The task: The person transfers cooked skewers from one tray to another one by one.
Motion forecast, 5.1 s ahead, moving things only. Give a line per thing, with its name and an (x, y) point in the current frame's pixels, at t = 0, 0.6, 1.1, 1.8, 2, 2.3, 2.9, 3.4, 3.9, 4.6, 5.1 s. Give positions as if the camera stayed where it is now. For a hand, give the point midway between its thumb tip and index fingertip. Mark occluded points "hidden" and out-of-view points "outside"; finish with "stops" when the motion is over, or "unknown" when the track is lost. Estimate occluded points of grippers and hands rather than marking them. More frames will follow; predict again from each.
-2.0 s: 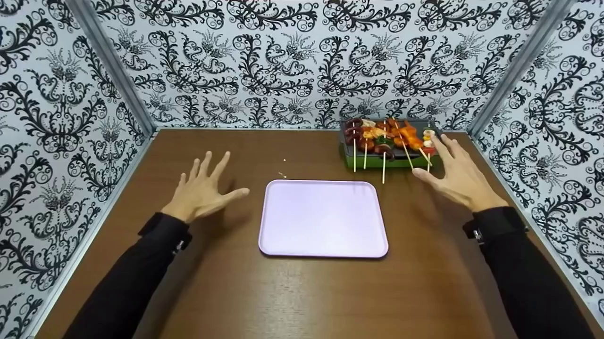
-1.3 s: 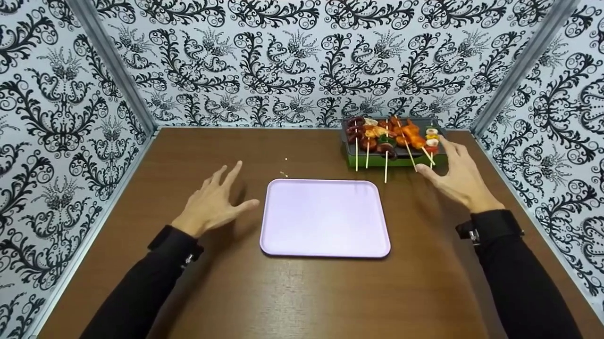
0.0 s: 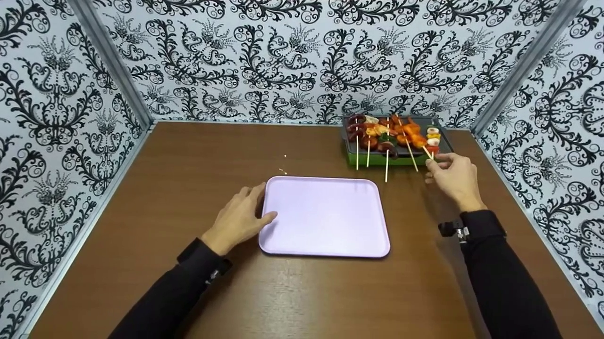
mixed vegetable skewer: (433, 143) (433, 143) (433, 142) (433, 142) (434, 142) (434, 141) (437, 141) (438, 138) (425, 136) (400, 137) (377, 143)
right hand: (432, 160) (433, 164) (434, 166) (440, 169) (438, 170) (439, 170) (440, 172) (441, 170) (431, 169) (408, 172) (388, 180)

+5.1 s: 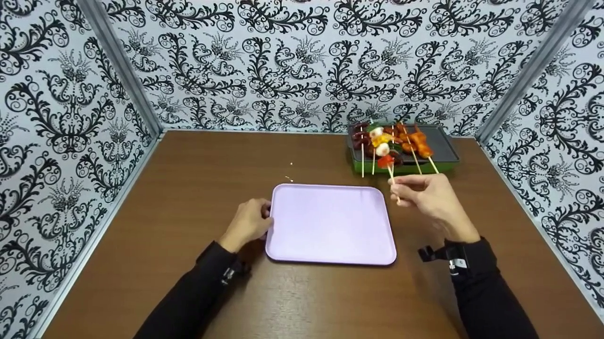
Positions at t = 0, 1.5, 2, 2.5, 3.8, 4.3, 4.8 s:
mixed vegetable skewer: (382, 151) (307, 201) (296, 214) (289, 219) (280, 221) stops
right hand: (394, 187) (321, 240) (306, 255) (295, 261) (288, 253) (299, 234) (311, 215)

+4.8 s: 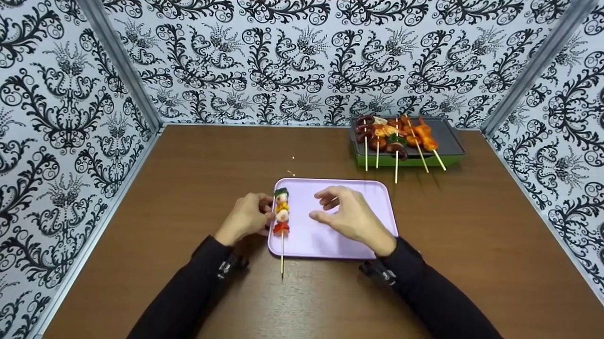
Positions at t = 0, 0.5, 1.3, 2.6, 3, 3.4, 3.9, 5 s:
right hand: (314, 210) (334, 189) (380, 157) (432, 150) (440, 154) (442, 158) (441, 162) (442, 165)

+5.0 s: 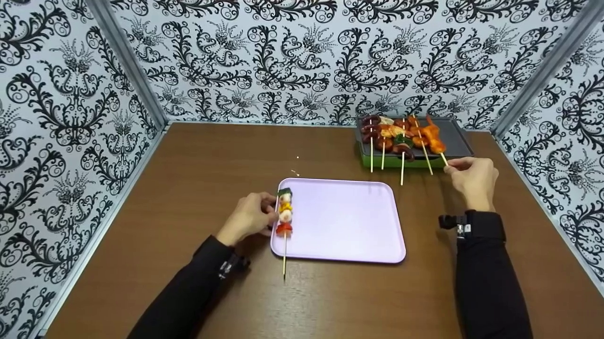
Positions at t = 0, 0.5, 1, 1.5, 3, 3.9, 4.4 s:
orange chicken wing skewer: (434, 139) (435, 140) (435, 139) (439, 135) (407, 125) (368, 134) (352, 146)
right hand: (449, 167) (446, 170) (445, 170) (446, 167) (419, 159) (387, 170) (372, 180)

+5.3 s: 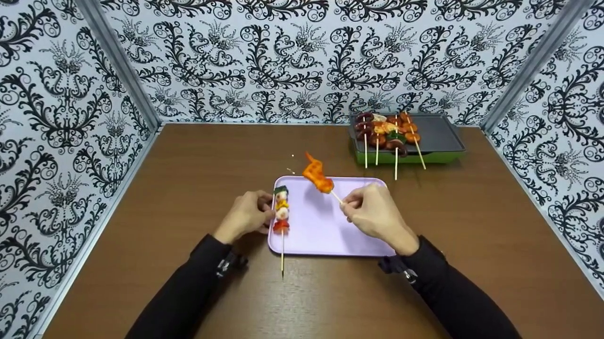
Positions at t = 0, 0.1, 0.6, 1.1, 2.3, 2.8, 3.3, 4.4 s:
orange chicken wing skewer: (318, 178) (316, 181) (309, 195) (306, 200) (301, 211) (299, 212) (294, 214) (293, 217)
right hand: (343, 210) (342, 213) (336, 225) (332, 231) (318, 246) (313, 250) (302, 253) (305, 247)

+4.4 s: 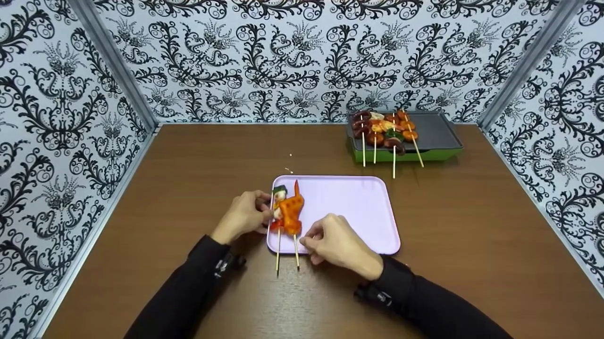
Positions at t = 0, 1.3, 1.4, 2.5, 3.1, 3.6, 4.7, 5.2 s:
right hand: (304, 246) (333, 200) (334, 198) (377, 165) (406, 152) (415, 153) stops

